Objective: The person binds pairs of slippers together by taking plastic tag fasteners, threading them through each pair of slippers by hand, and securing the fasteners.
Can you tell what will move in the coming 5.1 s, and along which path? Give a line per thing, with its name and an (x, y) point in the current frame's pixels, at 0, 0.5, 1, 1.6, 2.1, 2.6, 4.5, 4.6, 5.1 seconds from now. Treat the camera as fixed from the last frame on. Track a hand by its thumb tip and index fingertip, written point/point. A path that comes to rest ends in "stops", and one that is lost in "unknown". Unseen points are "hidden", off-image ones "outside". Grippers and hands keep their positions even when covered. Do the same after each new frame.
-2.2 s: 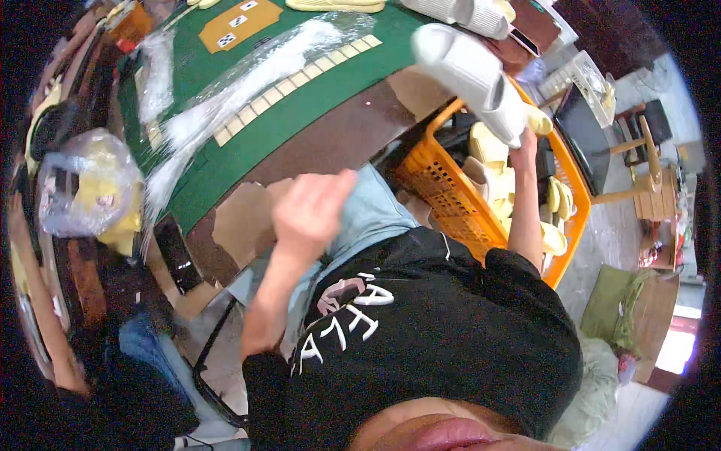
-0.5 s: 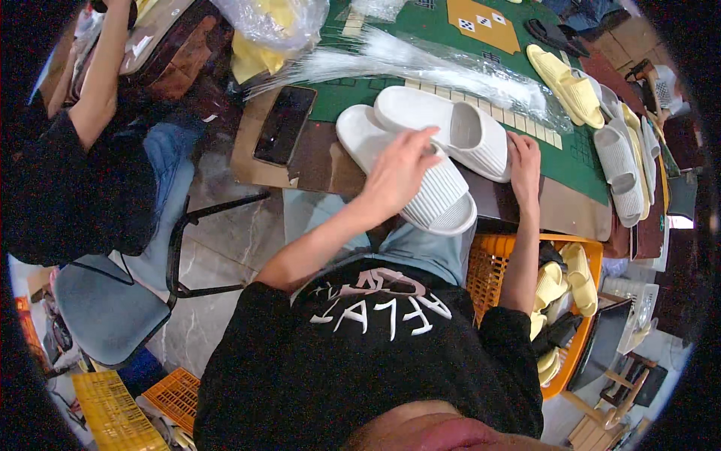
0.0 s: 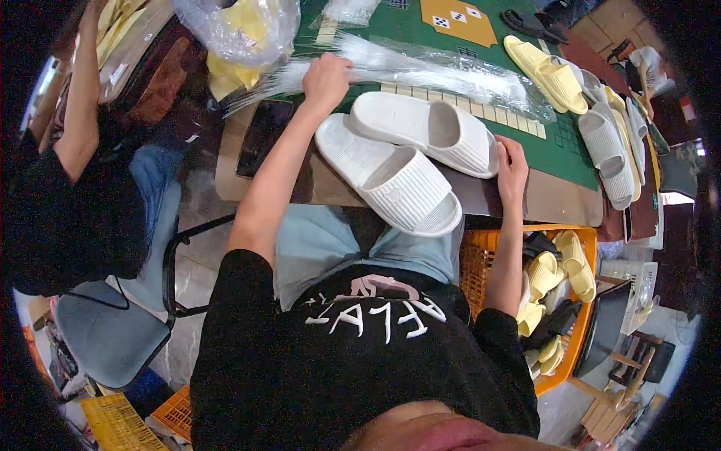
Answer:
thin clear plastic tag fastener: hidden hidden hidden (281, 57) (230, 42) (283, 71) (422, 115) (468, 152) (460, 148)
left hand: (349, 73)/(346, 66) (346, 58)/(339, 59) (353, 84)/(344, 83) (286, 57)/(282, 60) (236, 41)/(243, 44) (288, 75)/(286, 78) (412, 119)/(414, 117) (415, 126)/(420, 127) (426, 129)/(435, 124)
right hand: (501, 145)/(500, 139) (500, 144)/(498, 138) (501, 144)/(498, 137) (506, 145)/(505, 137) (487, 187)/(480, 180) (461, 195)/(460, 189) (491, 153)/(494, 149) (469, 156)/(470, 151) (461, 153)/(460, 148)

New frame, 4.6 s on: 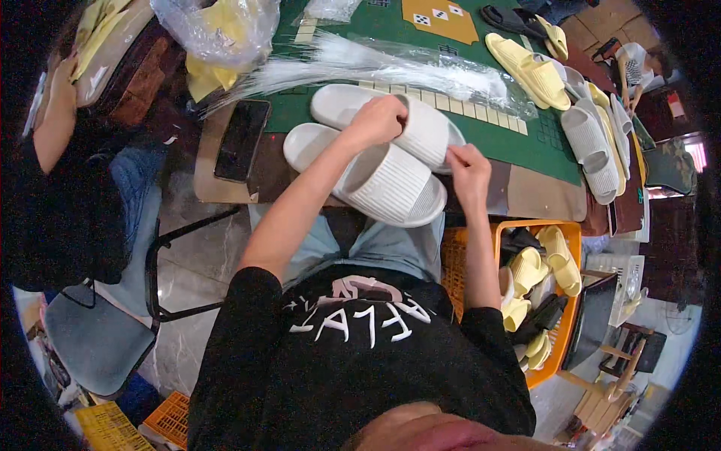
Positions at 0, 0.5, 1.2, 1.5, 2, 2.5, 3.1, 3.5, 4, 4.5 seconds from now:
thin clear plastic tag fastener: (448, 150) (440, 146) (462, 144) (456, 130) (447, 123) (445, 123) (450, 126) (448, 124) (448, 124) (454, 128)
left hand: (394, 124)/(399, 125) (405, 127)/(415, 122) (463, 142)/(460, 143) (451, 122)/(449, 129) (443, 119)/(445, 124) (441, 117)/(436, 126) (441, 123)/(438, 129) (445, 121)/(438, 130) (446, 116)/(439, 136) (449, 125)/(442, 139)
right hand: (449, 154)/(450, 149) (441, 150)/(440, 146) (462, 150)/(464, 144) (461, 143)/(458, 140) (453, 134)/(448, 134) (452, 136)/(450, 135) stops

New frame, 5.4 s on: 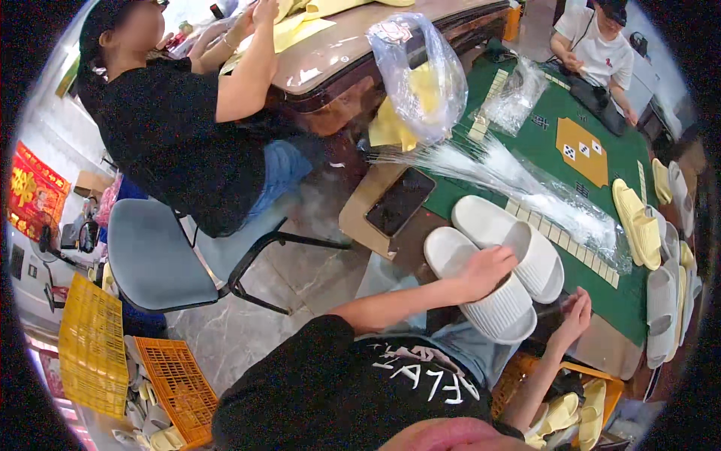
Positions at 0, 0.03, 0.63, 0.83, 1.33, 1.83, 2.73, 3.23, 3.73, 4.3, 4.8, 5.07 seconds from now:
white ribbed slipper: (482, 289) (483, 289) (473, 94) (393, 13) (356, 30) (356, 30) (356, 30) (356, 30) (356, 30) hidden hidden hidden
white ribbed slipper: (510, 245) (510, 245) (473, 24) (446, 20) (370, 16) (370, 16) (370, 16) (370, 16) (370, 16) hidden hidden hidden
yellow ribbed slipper: (561, 413) (561, 413) (561, 413) (561, 413) (561, 413) (561, 413) (623, 371) (518, 291) (473, 263) (480, 277) stops
yellow ribbed slipper: (531, 444) (531, 444) (531, 444) (531, 444) (531, 444) (531, 444) (582, 410) (541, 353) (573, 297) (530, 258) stops
left hand: (501, 274)/(511, 265) (501, 273)/(510, 266) (458, 43)/(462, 35) outside (512, 214)/(520, 206) (505, 246)/(513, 243) (523, 279)/(537, 279) (501, 343)/(510, 342) (491, 302)/(489, 291) (497, 252)/(498, 232) (388, 144)/(386, 143) (394, 121)/(389, 113)
right hand: (583, 297)/(579, 291) (585, 299)/(581, 292) (583, 313)/(580, 306) (576, 306)/(573, 301) (574, 307)/(573, 303) (593, 380)/(596, 380) (605, 403)/(612, 397) (544, 326)/(552, 302) (585, 281)/(585, 269) (548, 230)/(548, 221) (566, 282)/(565, 274) (564, 280)/(563, 273)

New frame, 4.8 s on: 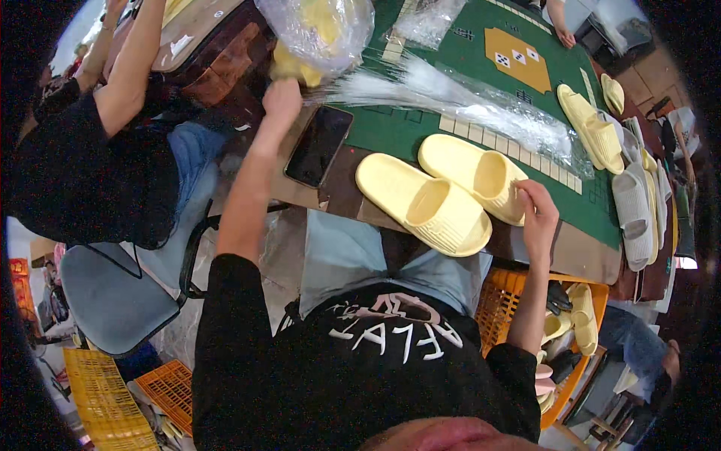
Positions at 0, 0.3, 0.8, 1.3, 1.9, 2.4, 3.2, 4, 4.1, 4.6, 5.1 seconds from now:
thin clear plastic tag fastener: hidden hidden (299, 93) (281, 106) (277, 120) (371, 192) (462, 239) (509, 234) (506, 231) (495, 234) (501, 241)
left hand: (292, 89)/(290, 88) (295, 63)/(288, 57) (293, 94)/(284, 97) (269, 106)/(265, 107) (264, 125)/(265, 123) (363, 190)/(362, 192) (442, 213)/(455, 200) (330, 119)/(344, 122) (350, 126)/(361, 127) (308, 118)/(329, 104) (347, 155)/(351, 156)
right hand: (525, 192)/(522, 185) (522, 190)/(519, 183) (520, 192)/(518, 185) (517, 192)/(517, 184) (519, 192)/(518, 184) (514, 211)/(517, 201) (462, 241)/(465, 235) (534, 226)/(529, 232) (533, 222)/(529, 229) (523, 213)/(518, 214) (533, 215)/(532, 212)

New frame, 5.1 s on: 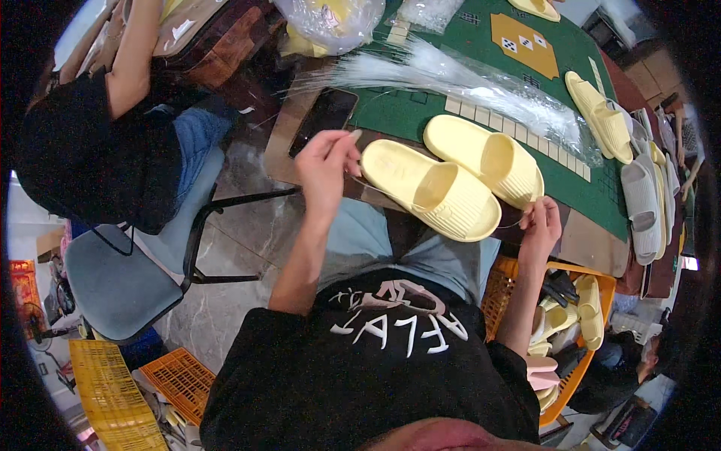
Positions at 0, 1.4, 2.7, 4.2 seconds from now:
thin clear plastic tag fastener: (507, 225) (502, 169) (502, 177) (528, 171)
left hand: (349, 136)/(353, 138) (468, 148)/(469, 145) (477, 147)/(475, 147) (516, 152)/(516, 148)
right hand: (540, 200)/(539, 198) (499, 170)/(497, 161) (497, 167)/(493, 159) (530, 175)/(534, 173)

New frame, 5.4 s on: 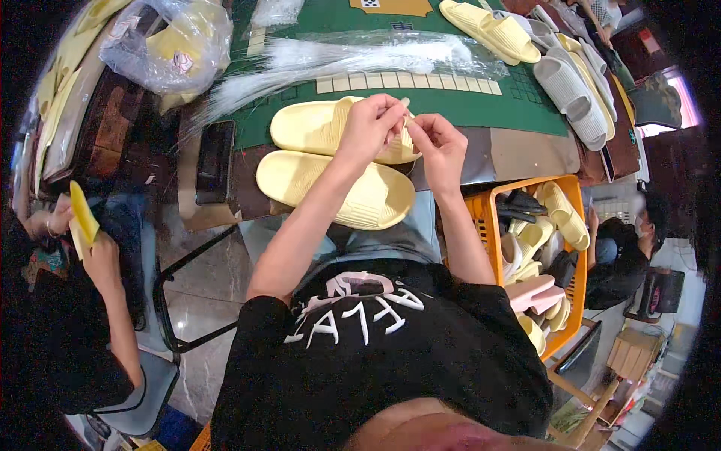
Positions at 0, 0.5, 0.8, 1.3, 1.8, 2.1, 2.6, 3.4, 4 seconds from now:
yellow ribbed slipper: (336, 191) (336, 191) (336, 191) (336, 191) (336, 191) (336, 191) (337, 189) (475, 232) (488, 200)
yellow ribbed slipper: (338, 129) (338, 129) (338, 129) (338, 129) (338, 129) (338, 129) (347, 129) (514, 159) (502, 98)
thin clear plastic tag fastener: (408, 110) (409, 111) (413, 116) (413, 117) (419, 126) (423, 128) (415, 166) hidden hidden
left hand: (404, 104)/(403, 115) (406, 108)/(405, 110) (410, 114)/(406, 115) (412, 115)/(404, 120) (418, 127)/(412, 126) (419, 130)/(414, 129) (340, 167)/(349, 146) (492, 198)/(499, 183) (483, 147)/(483, 129)
right hand: (410, 125)/(411, 126) (412, 125)/(414, 127) (415, 125)/(415, 124) (414, 126)/(413, 126) (421, 130)/(419, 133) (425, 130)/(425, 137) (467, 121)/(454, 123) (484, 263)/(478, 251) (326, 224)/(315, 222)

